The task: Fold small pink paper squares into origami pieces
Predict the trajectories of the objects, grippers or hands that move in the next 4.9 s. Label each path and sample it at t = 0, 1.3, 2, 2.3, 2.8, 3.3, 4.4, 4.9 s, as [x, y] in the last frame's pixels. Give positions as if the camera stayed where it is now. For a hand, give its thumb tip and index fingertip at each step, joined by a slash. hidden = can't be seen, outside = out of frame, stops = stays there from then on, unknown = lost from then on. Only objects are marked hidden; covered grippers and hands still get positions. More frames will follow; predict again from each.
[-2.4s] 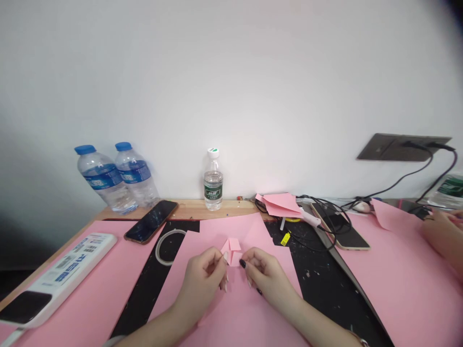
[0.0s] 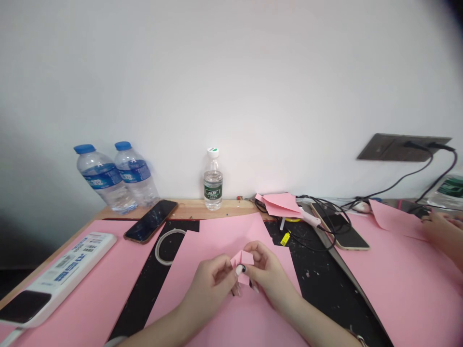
small pink folded origami piece: [242, 263] [240, 260] [236, 262] [238, 259] [238, 265] [236, 255] [236, 256] [239, 261]
left hand: [240, 267]/[239, 281] [237, 257]/[241, 276] [244, 269]/[239, 285] [240, 266]/[237, 283] [241, 279]/[231, 291] [236, 257]/[236, 272] [234, 253]/[237, 265] [238, 260]/[242, 268]
right hand: [240, 262]/[246, 255] [246, 251]/[245, 251] [244, 253]/[247, 261] [247, 250]/[249, 258] [245, 253]/[247, 260] [245, 253]/[249, 259] [242, 269]/[242, 247] [251, 261]/[248, 252]

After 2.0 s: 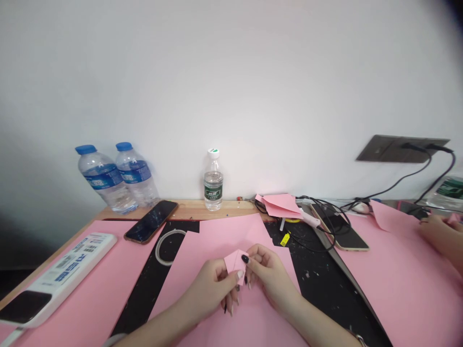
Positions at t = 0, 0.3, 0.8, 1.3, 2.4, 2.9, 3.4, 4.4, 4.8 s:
left hand: [244, 270]/[239, 286] [240, 266]/[237, 284] [241, 279]/[231, 292] [236, 258]/[236, 273] [234, 253]/[237, 266] [239, 260]/[242, 269] [241, 264]/[242, 257] [242, 266]/[249, 269] [243, 267]/[249, 267]
right hand: [244, 253]/[247, 262] [247, 250]/[249, 259] [245, 253]/[247, 261] [245, 253]/[249, 259] [242, 269]/[242, 248] [251, 262]/[248, 253] [255, 263]/[247, 255] [246, 275]/[231, 253] [252, 260]/[237, 251]

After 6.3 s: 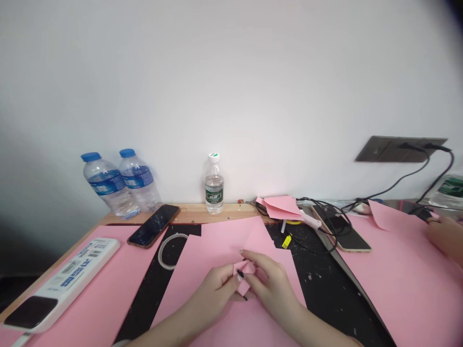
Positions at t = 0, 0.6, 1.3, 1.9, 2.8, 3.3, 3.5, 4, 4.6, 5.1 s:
small pink folded origami piece: [245, 274] [242, 272] [239, 269] [241, 262] [242, 267] [239, 259] [240, 258] [242, 268] [235, 257] [237, 264]
left hand: [246, 271]/[257, 274] [243, 268]/[242, 280] [242, 264]/[245, 275] [243, 261]/[251, 261] [247, 268]/[252, 264] [240, 258]/[245, 262] [239, 259]/[246, 262] [245, 268]/[253, 271] [234, 257]/[241, 257] [238, 261]/[247, 258]
right hand: [249, 272]/[240, 255] [245, 260]/[247, 265] [251, 261]/[246, 263] [257, 262]/[245, 249] [246, 260]/[253, 273] [246, 267]/[243, 247] [250, 264]/[243, 251] [250, 262]/[249, 268] [252, 268]/[238, 254] [242, 272]/[239, 259]

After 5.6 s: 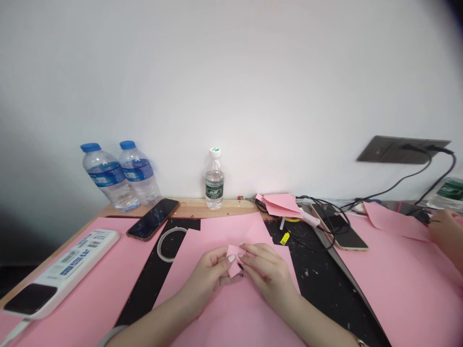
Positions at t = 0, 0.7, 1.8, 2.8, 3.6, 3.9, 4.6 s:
small pink folded origami piece: [234, 259] [236, 255] [237, 264] [242, 264] [245, 259] [244, 268] [232, 256]
left hand: [237, 256]/[241, 260] [237, 252]/[244, 245] [236, 253]/[223, 267] [238, 260]/[236, 247] [237, 257]/[239, 247] [240, 261]/[241, 254] [232, 247]/[230, 255]
right hand: [245, 262]/[237, 261] [250, 260]/[245, 261] [242, 257]/[244, 267] [249, 252]/[246, 248] [256, 253]/[244, 248] [254, 256]/[244, 253] [236, 273]/[240, 249]

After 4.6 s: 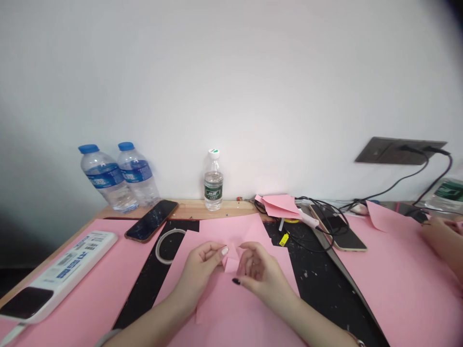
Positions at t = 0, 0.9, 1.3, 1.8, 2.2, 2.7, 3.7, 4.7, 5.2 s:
small pink folded origami piece: [231, 257] [241, 267] [240, 258] [248, 249] [235, 254] [229, 249] [236, 254] stops
left hand: [230, 248]/[229, 256] [242, 262]/[237, 270] [239, 261]/[237, 258] [234, 255]/[234, 250] [232, 260]/[225, 278] [227, 256]/[222, 275] [230, 257]/[233, 274] [239, 262]/[245, 264] [238, 262]/[246, 263]
right hand: [235, 275]/[239, 251] [238, 265]/[245, 257] [245, 251]/[249, 259] [253, 242]/[258, 255] [253, 237]/[248, 251] [244, 251]/[239, 256] [244, 249]/[245, 261] [245, 258]/[239, 252] [245, 256]/[237, 247]

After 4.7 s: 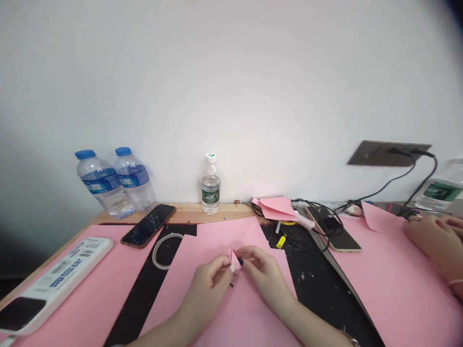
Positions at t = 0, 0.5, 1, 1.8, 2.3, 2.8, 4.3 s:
small pink folded origami piece: [234, 260] [234, 259] [235, 260] [239, 257] [237, 259] [237, 263] [227, 248]
left hand: [236, 266]/[243, 267] [236, 265]/[243, 266] [237, 267]/[244, 268] [239, 266]/[243, 270] [236, 265]/[233, 278] [239, 268]/[234, 282] [222, 260]/[225, 268]
right hand: [242, 261]/[237, 255] [242, 259]/[234, 251] [243, 259]/[236, 253] [245, 253]/[245, 246] [249, 258]/[243, 248] [250, 262]/[238, 255] [250, 271]/[229, 257]

